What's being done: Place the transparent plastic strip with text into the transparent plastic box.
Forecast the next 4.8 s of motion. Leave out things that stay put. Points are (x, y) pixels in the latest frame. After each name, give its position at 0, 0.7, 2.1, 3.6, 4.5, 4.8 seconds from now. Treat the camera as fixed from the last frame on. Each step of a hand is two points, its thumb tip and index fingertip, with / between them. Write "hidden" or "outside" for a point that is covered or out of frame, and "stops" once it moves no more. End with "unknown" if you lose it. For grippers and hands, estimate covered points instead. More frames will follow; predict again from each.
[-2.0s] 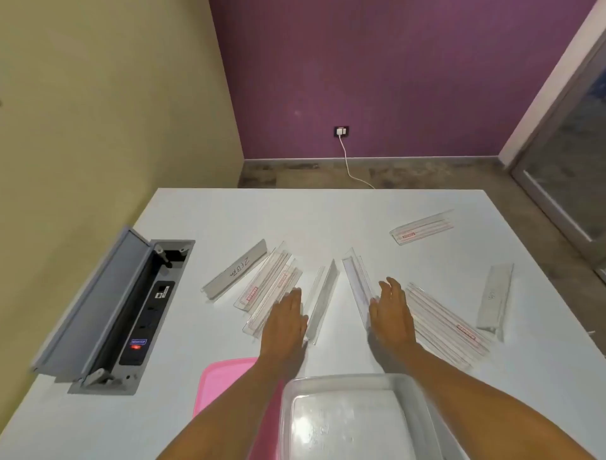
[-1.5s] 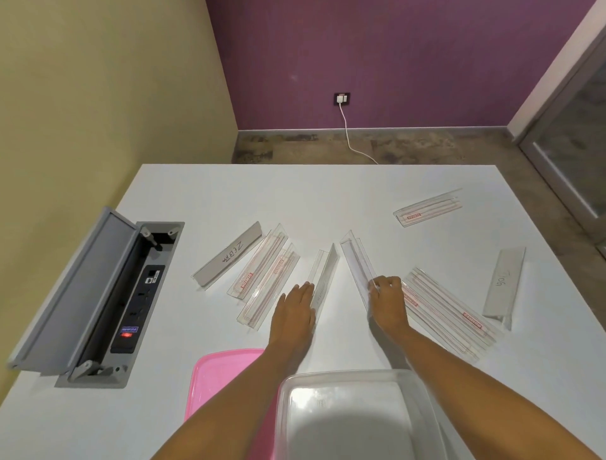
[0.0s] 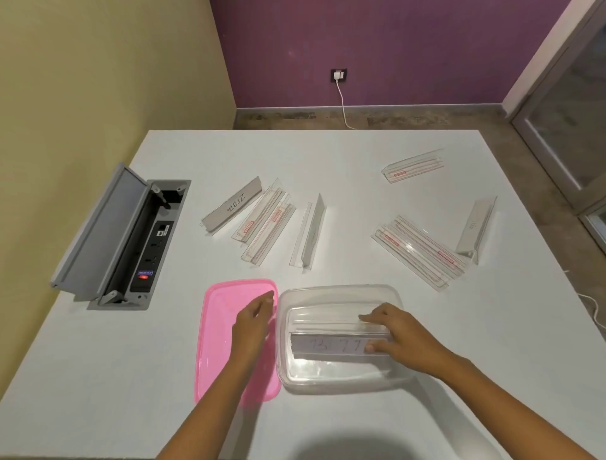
clear strip labelled BUTTER: (339, 340) (335, 363) (345, 364) hidden hidden hidden
clear strip labelled ALPHA: (409, 258) (409, 258) (387, 257) (342, 364) stops
clear strip labelled ELEPHANT: (310, 232) (310, 232) (310, 232) (310, 232) (312, 228) (302, 248)
left hand: (270, 300)/(272, 293) (280, 317)/(278, 302) (312, 287)/(290, 236) (324, 334)/(329, 323) (285, 235)/(284, 231) (298, 210)/(291, 223)
right hand: (364, 347)/(358, 315) (359, 359)/(347, 333) (394, 290)/(395, 263) (337, 298)/(333, 288) (326, 247)/(318, 252) (335, 246)/(337, 259)

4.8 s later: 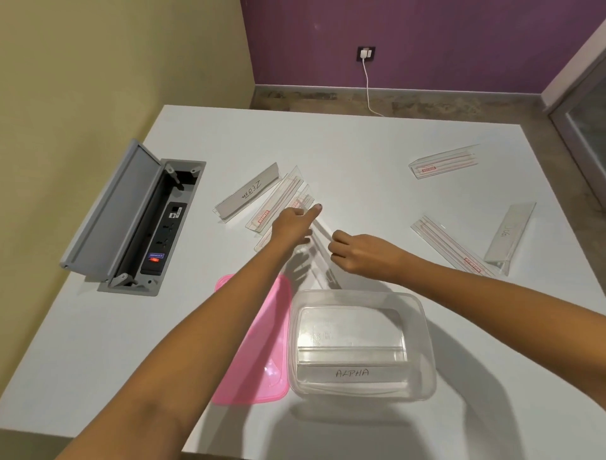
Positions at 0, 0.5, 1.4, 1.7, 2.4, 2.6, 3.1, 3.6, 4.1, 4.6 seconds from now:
clear strip labelled ELEPHANT: (320, 245) (321, 243) (360, 349) (359, 360) (360, 368) stops
clear strip labelled SUPERMAN: (453, 247) (453, 247) (453, 247) (453, 247) (453, 247) (453, 247) (445, 247) (454, 270) (413, 291) (349, 356)
left hand: (320, 205)/(311, 218) (303, 232)/(296, 227) (325, 349)/(330, 312) (329, 356)/(336, 336) (325, 360)/(329, 342) (325, 358)/(329, 338) (322, 398)/(327, 375) (337, 359)/(345, 346) (337, 317)/(317, 279) (312, 353)/(322, 313)
right hand: (357, 248)/(359, 262) (355, 270)/(353, 277) (382, 367)/(376, 324) (385, 379)/(373, 336) (392, 328)/(390, 315) (454, 280)/(449, 267) (477, 274)/(474, 265) (466, 266)/(468, 279) (420, 316)/(418, 286) (371, 373)/(359, 334)

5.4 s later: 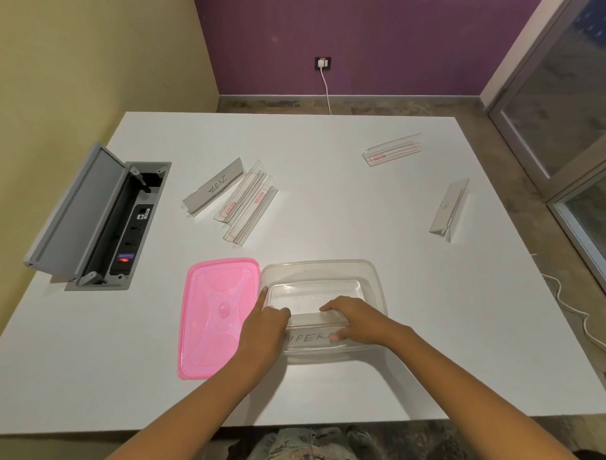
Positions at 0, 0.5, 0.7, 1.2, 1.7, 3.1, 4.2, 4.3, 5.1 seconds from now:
clear strip labelled SUPERMAN: (320, 333) (332, 327) (335, 326) (338, 323) (335, 325) (324, 330) hidden hidden hidden
clear strip labelled DOG: (450, 209) (450, 209) (453, 205) (442, 211) (434, 222) (373, 242) (319, 333) (319, 333) (318, 324)
left hand: (282, 326)/(283, 317) (318, 326)/(320, 298) (324, 327)/(324, 302) (322, 323)/(324, 306) (321, 327)/(324, 307) (296, 291)/(281, 254) (286, 330)/(292, 312) (294, 333)/(294, 313) (241, 227)/(235, 220)
right hand: (330, 337)/(321, 309) (424, 230)/(417, 216) (442, 234)/(445, 214) (449, 238)/(445, 233) (430, 257)/(454, 251) (385, 295)/(391, 276) (370, 330)/(357, 317) (356, 331)/(351, 311) (332, 258)/(326, 258)

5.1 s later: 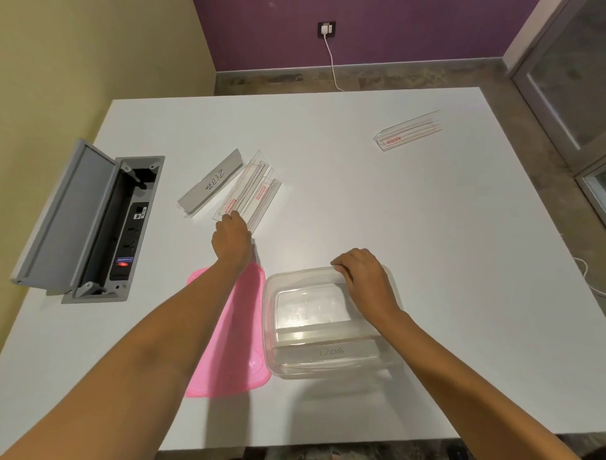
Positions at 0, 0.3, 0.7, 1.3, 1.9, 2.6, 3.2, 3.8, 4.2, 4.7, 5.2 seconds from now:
clear strip labelled BATMAN: (259, 204) (258, 212) (284, 204) (308, 267) (322, 305) (321, 303) (319, 307) (319, 307) (319, 307) (319, 307) hidden
clear strip labelled TIGER: (242, 187) (242, 187) (242, 187) (242, 187) (242, 187) (242, 187) (242, 187) (245, 189) (275, 193) (312, 269) (319, 306)
left hand: (241, 231)/(235, 223) (232, 228)/(239, 229) (235, 232)/(257, 225) (263, 240)/(273, 231) (272, 278)/(278, 268) (273, 280)/(278, 271) (242, 229)/(221, 210) (220, 214)/(228, 217) (235, 222)/(248, 222) (254, 255)/(267, 268) (268, 280)/(272, 270)
right hand: (343, 266)/(337, 266) (341, 264)/(335, 266) (343, 248)/(347, 220) (332, 285)/(321, 245) (349, 309)/(339, 282) (351, 303)/(334, 291) (354, 273)/(346, 265) (349, 269)/(343, 264) (324, 259)/(326, 234) (321, 281)/(309, 245) (336, 310)/(325, 279)

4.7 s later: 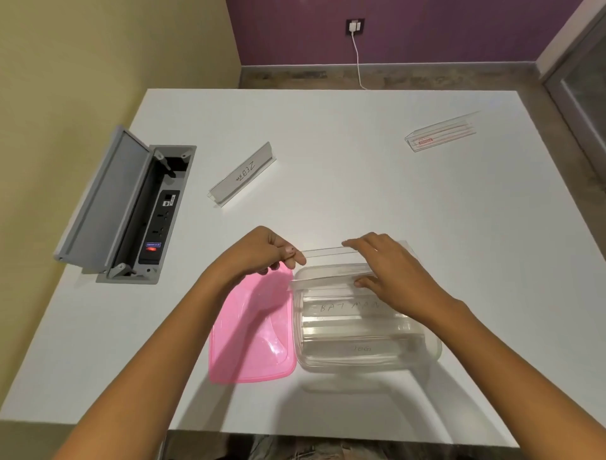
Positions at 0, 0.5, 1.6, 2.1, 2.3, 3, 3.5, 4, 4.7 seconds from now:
clear strip labelled TIGER: (346, 265) (346, 303) (348, 305) (348, 305) (348, 305) (348, 305) (348, 305) (348, 305) hidden
clear strip labelled ZEBRA: (242, 174) (242, 174) (242, 174) (244, 173) (246, 174) (302, 177) (348, 208) (359, 285) (346, 300)
left hand: (290, 247)/(303, 261) (300, 273)/(303, 264) (260, 231)/(267, 226) (216, 191)/(208, 183) (217, 200)/(217, 196) (292, 228)/(297, 225) (330, 262)/(334, 252) (279, 285)/(296, 267) (293, 289)/(300, 269)
right hand: (354, 277)/(345, 241) (365, 308)/(354, 276) (381, 277)/(366, 254) (381, 268)/(370, 262) (382, 268)/(370, 262) (348, 238)/(356, 218) (350, 242)/(355, 222) (389, 305)/(379, 269) (376, 302)/(362, 279)

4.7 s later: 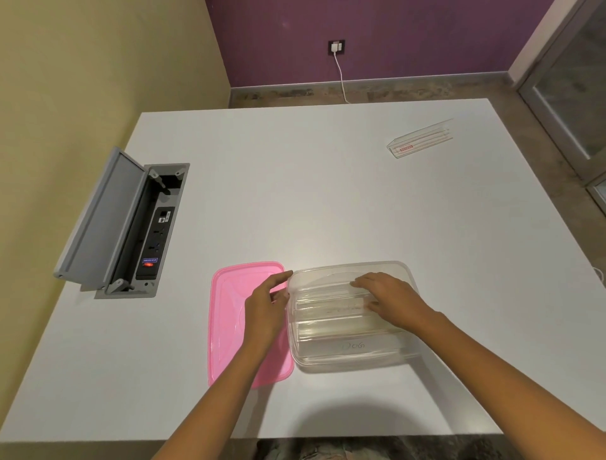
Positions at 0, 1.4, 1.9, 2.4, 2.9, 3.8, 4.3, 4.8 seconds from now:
clear strip labelled PANDA: (419, 139) (419, 139) (420, 134) (397, 136) (364, 171) (343, 269) (349, 288) (342, 303)
left hand: (286, 291)/(293, 271) (319, 268)/(316, 267) (319, 268)/(316, 266) (320, 265)/(318, 264) (322, 228)/(328, 225) (289, 254)/(288, 249) (303, 270)/(302, 270) (294, 297)/(298, 275)
right hand: (367, 300)/(353, 279) (418, 145)/(413, 145) (395, 135)/(404, 136) (400, 152)/(400, 152) (391, 203)/(382, 202) (383, 238)/(373, 246) (358, 301)/(354, 273) (359, 313)/(351, 286)

